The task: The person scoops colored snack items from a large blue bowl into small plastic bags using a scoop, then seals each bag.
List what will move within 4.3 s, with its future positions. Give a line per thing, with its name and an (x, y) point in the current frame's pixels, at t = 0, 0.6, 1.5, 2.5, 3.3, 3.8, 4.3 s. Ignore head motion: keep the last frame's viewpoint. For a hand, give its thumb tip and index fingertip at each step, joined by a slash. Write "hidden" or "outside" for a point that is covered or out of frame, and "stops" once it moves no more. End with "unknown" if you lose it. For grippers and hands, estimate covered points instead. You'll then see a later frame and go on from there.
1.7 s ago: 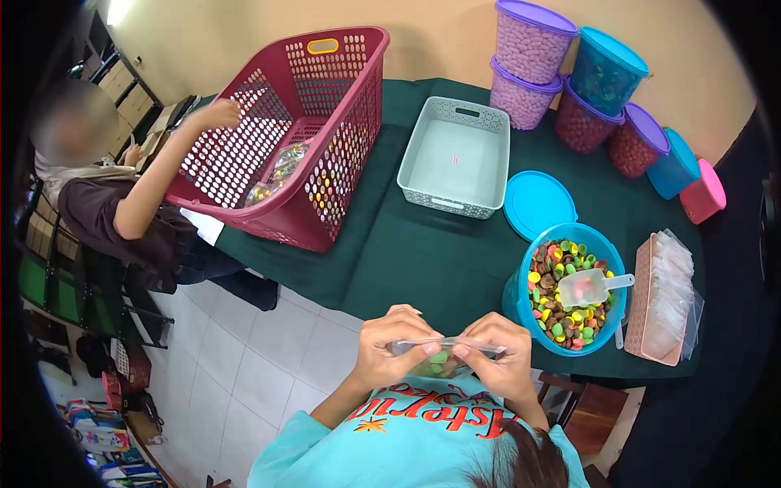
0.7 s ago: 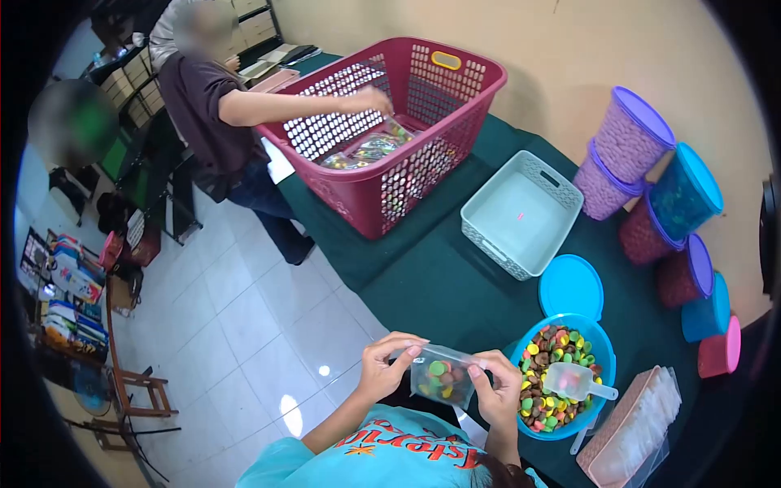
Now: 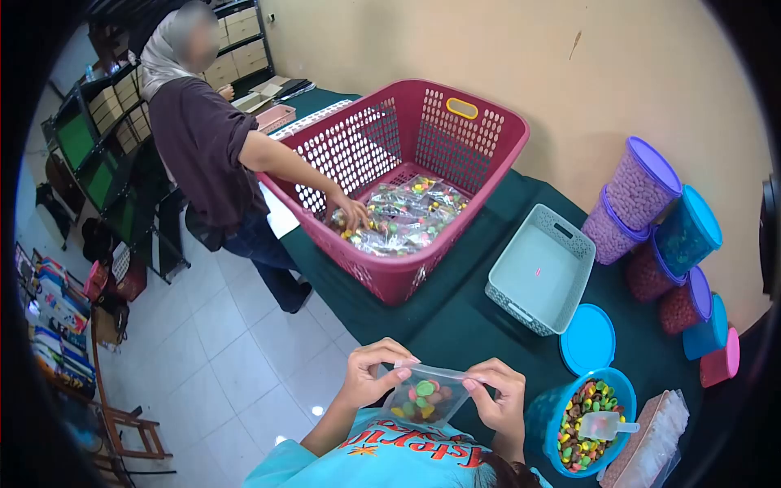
clear zip bag filled with colorful snacks: (426, 395) (541, 215) hidden hidden hidden hidden hidden
left hand: (410, 371)/(411, 365) (331, 307)/(366, 284) (414, 325)/(439, 334) outside outside outside outside
right hand: (464, 382)/(461, 373) (554, 315)/(564, 275) (401, 350)/(429, 317) outside outside (638, 487)/(650, 476) (649, 482)/(653, 480)

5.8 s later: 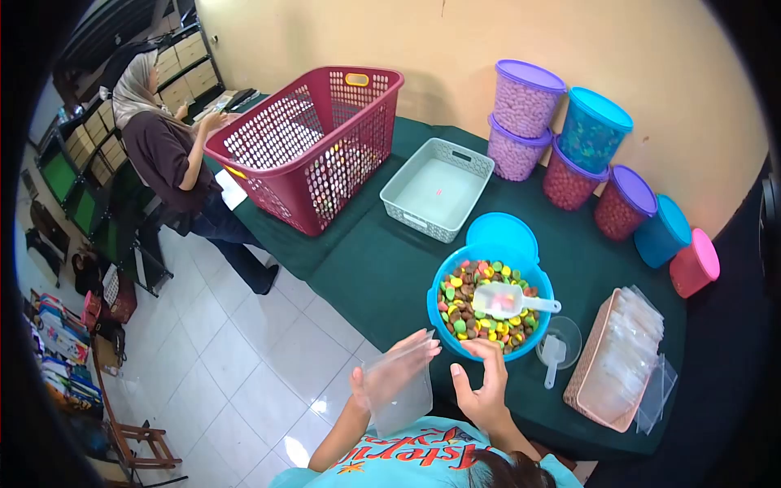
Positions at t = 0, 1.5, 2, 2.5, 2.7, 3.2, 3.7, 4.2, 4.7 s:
clear plastic zip bag: (398, 386) (427, 280) (447, 273) (461, 284) (454, 282) (454, 275) (458, 264) (422, 279) (418, 289)
left hand: (355, 367)/(422, 334) (339, 279)/(408, 261) (396, 263)/(400, 251) (421, 289)/(411, 259) (423, 289)/(404, 263) (415, 277)/(401, 269) (405, 262)/(402, 240) (404, 304)/(450, 257) (401, 318)/(452, 276)
right hand: (454, 368)/(463, 345) (466, 302)/(468, 301) (486, 305)/(485, 306) (495, 308)/(495, 309) (497, 307)/(496, 308) (502, 291)/(501, 293) (502, 284)/(501, 286) (441, 311)/(444, 303) (434, 313)/(438, 303)

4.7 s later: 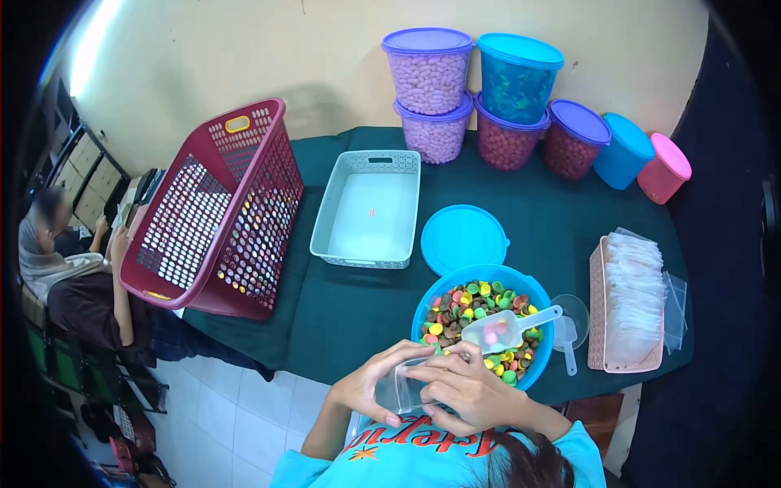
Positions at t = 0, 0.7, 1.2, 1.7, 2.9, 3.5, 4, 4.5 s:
clear plastic zip bag: (400, 390) (413, 375) (405, 369) (404, 368) (409, 362) (423, 350) (422, 357) (437, 372)
translucent white plastic scoop: (502, 329) (511, 319) (522, 375) (525, 370) (468, 325) (470, 317) (470, 322) (515, 337)
left hand: (398, 430)/(430, 350) (413, 415)/(426, 345) (407, 410)/(411, 336) (405, 410)/(410, 336) (404, 404)/(417, 336) (419, 392)/(437, 323) (420, 400)/(438, 328) (449, 411)/(428, 341)
right hand: (431, 408)/(431, 399) (527, 314)/(528, 300) (540, 380)/(548, 338) (532, 396)/(548, 345) (463, 349)/(490, 304) (467, 339)/(493, 298) (469, 345)/(492, 304) (524, 368)/(540, 311)

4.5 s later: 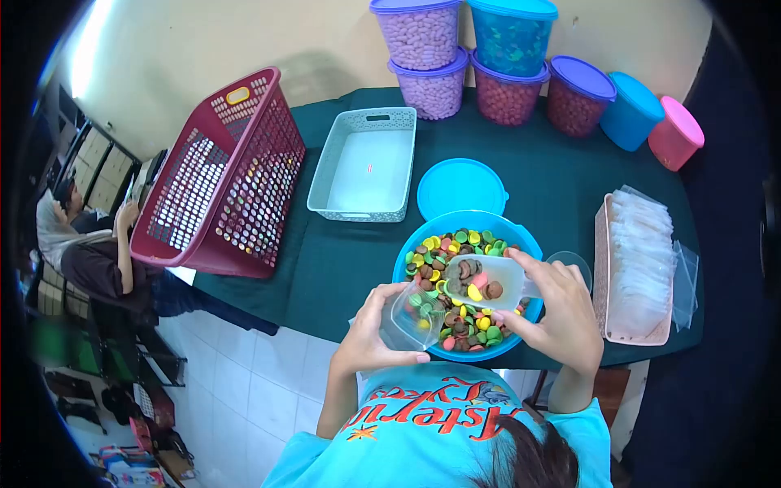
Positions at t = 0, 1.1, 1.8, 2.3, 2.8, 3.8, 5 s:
clear plastic zip bag: (412, 318) (400, 338) (379, 332) (375, 334) (380, 332) (385, 321) (386, 323)
translucent white plastic scoop: (491, 282) (483, 238) (435, 244) (448, 270) (456, 266) (493, 265) (453, 282)
left hand: (425, 363)/(405, 285) (412, 383)/(399, 303) (361, 373)/(401, 303) (354, 374)/(399, 304) (390, 377)/(387, 292) (394, 366)/(395, 282) (397, 363)/(392, 286)
right hand: (501, 317)/(517, 253) (516, 252)/(509, 229) (457, 243)/(442, 230) (473, 267)/(459, 259) (470, 245)/(472, 250) (522, 245)/(526, 246) (474, 271)/(478, 270)

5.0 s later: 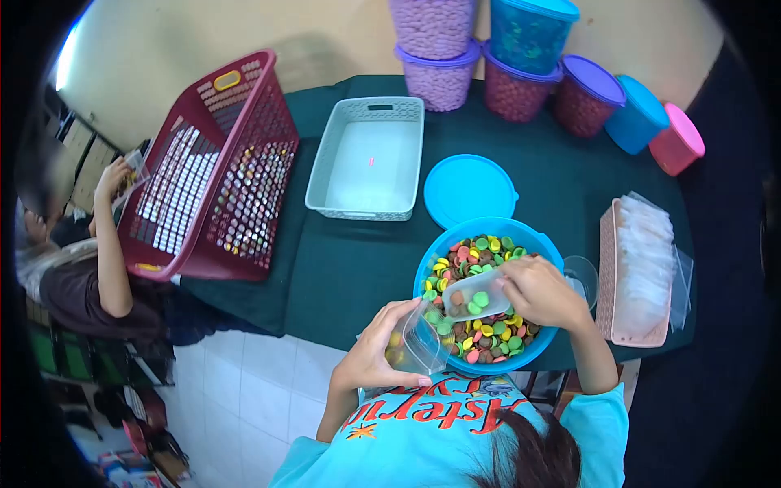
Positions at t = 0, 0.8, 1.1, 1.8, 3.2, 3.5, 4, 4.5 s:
clear plastic zip bag: (415, 343) (430, 349) (424, 327) (403, 299) (398, 332) (398, 329) (391, 344) (408, 344)
translucent white plastic scoop: (480, 295) (507, 283) (497, 270) (467, 265) (486, 287) (491, 290) (474, 279) (476, 294)
left hand: (429, 385)/(418, 302) (443, 390)/(430, 309) (434, 375)/(426, 286) (407, 306)/(407, 226) (386, 366)/(420, 279) (386, 360)/(421, 275) (379, 381)/(409, 296) (410, 382)/(416, 295)
right hand: (503, 285)/(506, 282) (534, 267)/(541, 265) (518, 268)/(523, 261) (493, 267)/(506, 242) (507, 289)/(512, 279) (509, 287)/(516, 280) (493, 270)/(494, 260) (499, 291)/(503, 285)

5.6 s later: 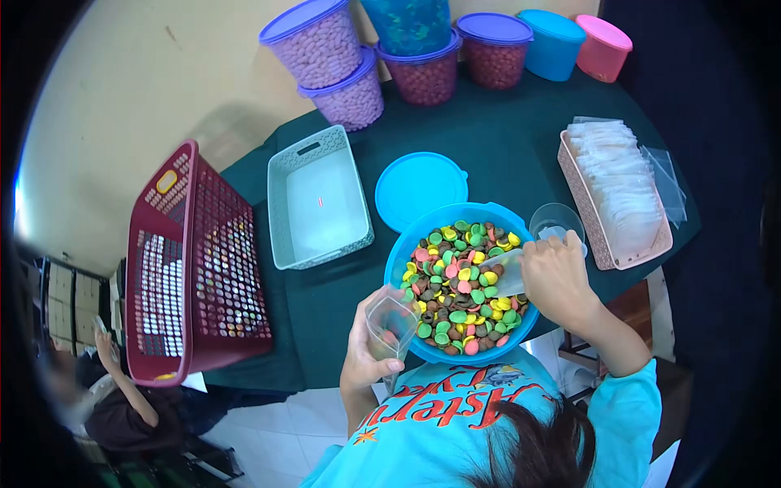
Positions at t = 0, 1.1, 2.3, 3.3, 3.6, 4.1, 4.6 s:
clear plastic zip bag: (389, 329) (384, 360) (366, 357) (374, 395) (346, 410) (311, 420) (311, 444)
translucent white plastic scoop: (506, 273) (447, 272) (458, 251) (462, 244) stops
left hand: (405, 366)/(386, 287) (416, 387)/(367, 320) (346, 357)/(331, 314) (375, 397)/(374, 391) (346, 406)/(346, 401) (308, 421)/(310, 413) (307, 445)/(306, 440)
right hand: (527, 268)/(534, 265) (460, 256)/(473, 257) (472, 240)/(478, 231) (383, 398)/(377, 389) (348, 404)/(348, 399) (315, 417)/(303, 405) (314, 436)/(310, 434)

